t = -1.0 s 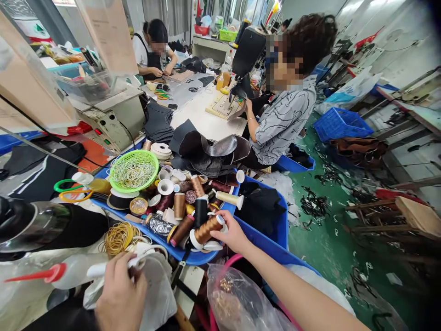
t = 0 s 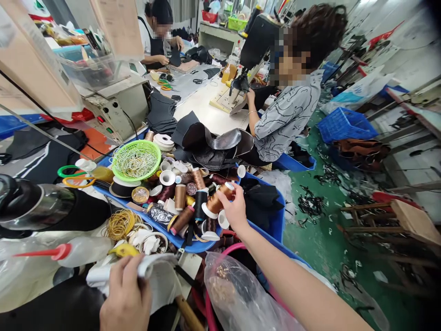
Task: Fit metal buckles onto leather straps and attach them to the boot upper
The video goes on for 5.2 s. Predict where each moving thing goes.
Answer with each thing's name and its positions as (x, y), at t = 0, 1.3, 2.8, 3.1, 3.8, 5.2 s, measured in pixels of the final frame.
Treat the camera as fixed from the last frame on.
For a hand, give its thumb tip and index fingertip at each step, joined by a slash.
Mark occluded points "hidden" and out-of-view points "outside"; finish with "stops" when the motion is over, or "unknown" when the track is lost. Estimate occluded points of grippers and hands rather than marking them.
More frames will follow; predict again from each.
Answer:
white paper notepad: (146, 278) (155, 263) stops
dark brown leather strap: hidden (151, 266) (151, 273) (147, 276) (232, 238) (200, 250)
copper-brown thread spool: (218, 200) (139, 236) (153, 235) (153, 237) (184, 222) (185, 237)
left hand: (144, 273)/(145, 254) (137, 238)/(127, 236) (150, 239)/(140, 234) (151, 238)/(142, 233) (188, 217)/(176, 214) (202, 258)/(198, 250)
right hand: (220, 191)/(228, 185) (193, 235)/(190, 234) (204, 225)/(201, 228) (206, 221)/(203, 222) (256, 233)/(258, 232) (199, 232)/(200, 229)

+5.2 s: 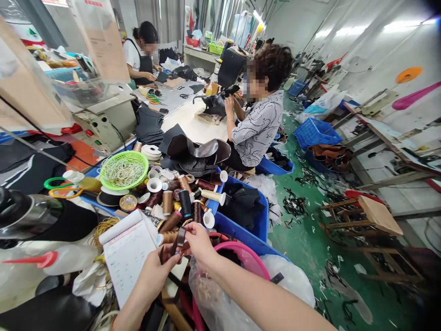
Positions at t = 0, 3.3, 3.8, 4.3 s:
dark brown leather strap: (179, 242) (121, 239) stops
copper-brown thread spool: (170, 238) (179, 229) stops
right hand: (182, 232)/(183, 229) (209, 130)/(204, 123) (195, 158)/(191, 151) (201, 225)/(192, 214)

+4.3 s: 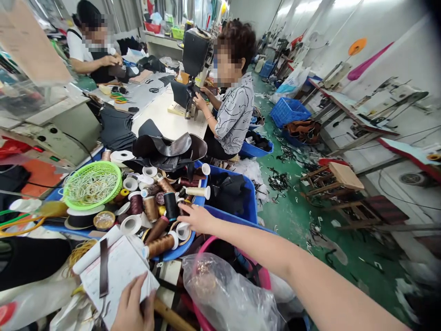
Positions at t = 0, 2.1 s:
clear plastic bag of metal buckles: (224, 294) outside
left hand: (148, 279)/(146, 263) outside
right hand: (190, 225)/(179, 216) outside

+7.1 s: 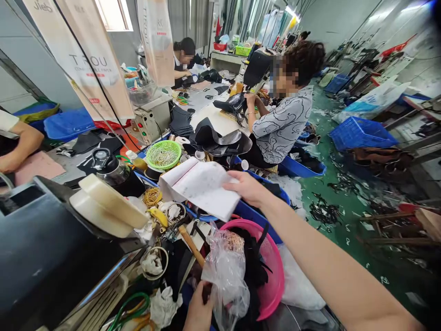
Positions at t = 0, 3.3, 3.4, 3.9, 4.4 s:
clear plastic bag of metal buckles: (226, 274) (318, 299) stops
white stuffed plastic bag: (300, 280) hidden outside outside hidden
bundle of grey fabric pieces: hidden (316, 324) (316, 328) (293, 326) hidden
left hand: (216, 292)/(215, 285) outside/(302, 304) outside/(302, 308) outside/(284, 324) (278, 318)/(264, 314)

